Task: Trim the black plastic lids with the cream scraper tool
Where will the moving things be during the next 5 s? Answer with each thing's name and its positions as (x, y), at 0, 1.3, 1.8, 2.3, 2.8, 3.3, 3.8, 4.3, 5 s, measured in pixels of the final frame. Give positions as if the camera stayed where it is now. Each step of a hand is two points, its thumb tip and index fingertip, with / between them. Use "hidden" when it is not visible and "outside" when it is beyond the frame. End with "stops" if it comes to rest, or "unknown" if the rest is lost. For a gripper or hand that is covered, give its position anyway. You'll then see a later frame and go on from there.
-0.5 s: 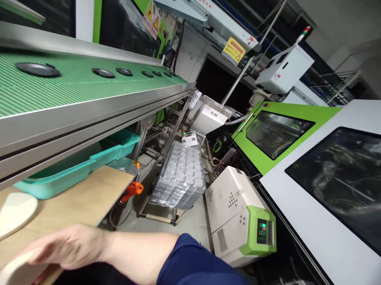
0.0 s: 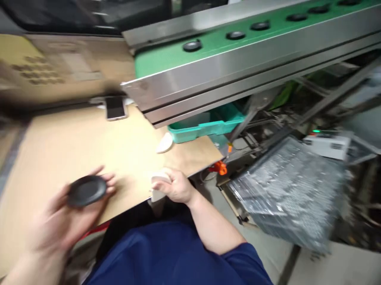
black oval plastic lid: (87, 191) (113, 189) (107, 190) (102, 194) (103, 192) (104, 192) (106, 192) (104, 192) (112, 194)
cream half-round scraper: (159, 184) (118, 197) (109, 200) (113, 191) (103, 209) (122, 197) (116, 208) (110, 214) (114, 200)
left hand: (71, 180)/(102, 169) (110, 182)/(127, 170) (97, 176)/(121, 177) (93, 175)/(120, 179) (88, 176)/(119, 178) (103, 179)/(116, 175) (103, 177)/(119, 173) (93, 177)/(119, 172) (109, 181)/(129, 170)
right hand: (150, 187)/(155, 184) (123, 195)/(122, 195) (112, 202)/(110, 201) (113, 198)/(111, 195) (107, 203)/(108, 207) (122, 198)/(120, 195) (121, 203)/(118, 200) (114, 213)/(107, 207) (121, 198)/(117, 194)

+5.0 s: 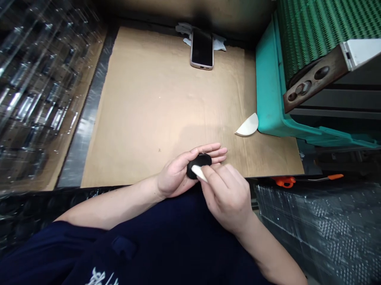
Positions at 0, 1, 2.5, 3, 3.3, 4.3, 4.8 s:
cream half-round scraper: (199, 173) (195, 177) (200, 189) (199, 170) (203, 166) (202, 170) (221, 188)
left hand: (198, 149)/(221, 147) (184, 139)/(218, 159) (178, 135)/(218, 148) (179, 137)/(222, 155) (186, 140)/(222, 155) (183, 140)/(222, 160) (174, 135)/(224, 153)
right hand: (206, 174)/(202, 167) (200, 176)/(196, 169) (201, 189)/(195, 182) (206, 176)/(201, 169) (208, 173)/(204, 167) (199, 175)/(197, 168) (219, 189)/(218, 183)

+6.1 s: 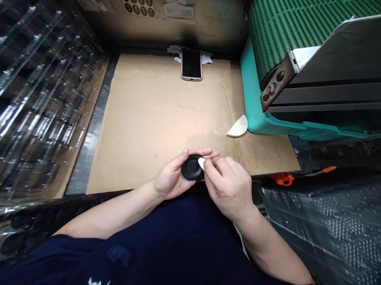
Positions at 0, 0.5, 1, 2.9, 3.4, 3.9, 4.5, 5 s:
black oval plastic lid: (192, 168) (191, 168) (177, 162) hidden hidden hidden hidden hidden
cream half-round scraper: (202, 163) (230, 156) (231, 154) hidden hidden (228, 156) stops
black oval plastic lid: hidden outside outside outside outside outside outside (275, 60)
left hand: (188, 148)/(210, 152) (184, 150)/(208, 148) (188, 174)/(182, 143) unknown
right hand: (208, 167)/(202, 163) (223, 156)/(225, 151) (225, 151)/(228, 146) unknown

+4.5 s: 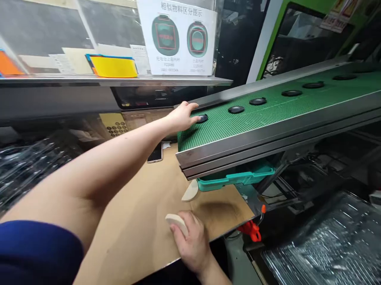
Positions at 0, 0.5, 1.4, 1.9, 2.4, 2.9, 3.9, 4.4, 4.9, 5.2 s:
cream half-round scraper: (177, 224) (176, 224) (135, 260) (137, 259) (129, 274) (128, 259) (129, 273) (125, 263) (132, 274) (133, 272)
black oval plastic lid: (201, 119) (184, 154) (136, 254) (134, 258) (127, 254) (127, 255) (127, 253) (125, 252) (127, 251) (128, 250)
right hand: (175, 226)/(175, 221) (175, 226)/(173, 220) (140, 264)/(137, 254) (140, 265)/(139, 257) (134, 274)/(131, 266) (129, 268)/(125, 262) (129, 274)/(128, 269) (124, 270)/(125, 265) (138, 271)/(138, 261) (139, 269)/(139, 259)

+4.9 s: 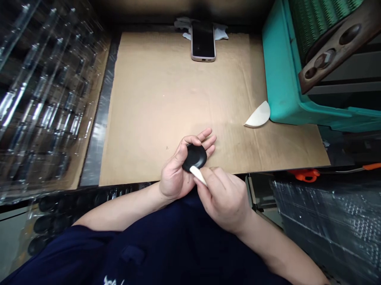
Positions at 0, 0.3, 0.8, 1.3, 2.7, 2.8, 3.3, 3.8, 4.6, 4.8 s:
cream half-round scraper: (198, 175) (200, 174) (214, 159) (216, 160) (217, 165) (214, 171) (226, 172) (217, 161) (215, 169) (216, 169)
black oval plastic lid: (194, 158) (195, 157) (200, 161) (201, 165) (202, 164) (201, 165) (202, 164) (201, 162) (201, 167) (202, 167)
left hand: (186, 141)/(200, 146) (189, 140)/(203, 144) (199, 144)/(222, 142) (201, 144)/(223, 146) (200, 148)/(225, 145) (199, 147)/(224, 144) (200, 146)/(225, 142) (200, 147)/(224, 141) (195, 153)/(227, 143) (196, 152)/(227, 144)
right hand: (204, 175)/(202, 168) (206, 174)/(205, 167) (215, 164)/(215, 156) (219, 162)/(217, 154) (219, 171)/(218, 165) (219, 171)/(217, 166) (223, 170)/(224, 162) (217, 164)/(218, 156) (220, 175)/(216, 169) (221, 172)/(218, 167)

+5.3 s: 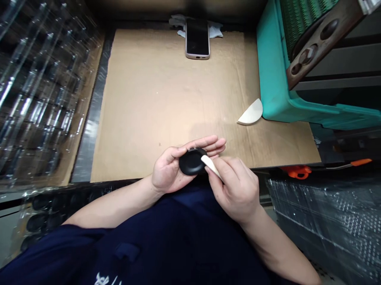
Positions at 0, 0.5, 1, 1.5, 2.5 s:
cream half-round scraper: (210, 165) (196, 176) (188, 167) (192, 165) (194, 177)
left hand: (186, 146)/(217, 138) (185, 142)/(211, 139) (182, 135)/(213, 152) (174, 131)/(213, 152) (182, 137)/(207, 150)
right hand: (214, 169)/(212, 162) (201, 177)/(198, 171) (194, 172)/(189, 168) (195, 170)/(190, 165) (202, 179)/(198, 175)

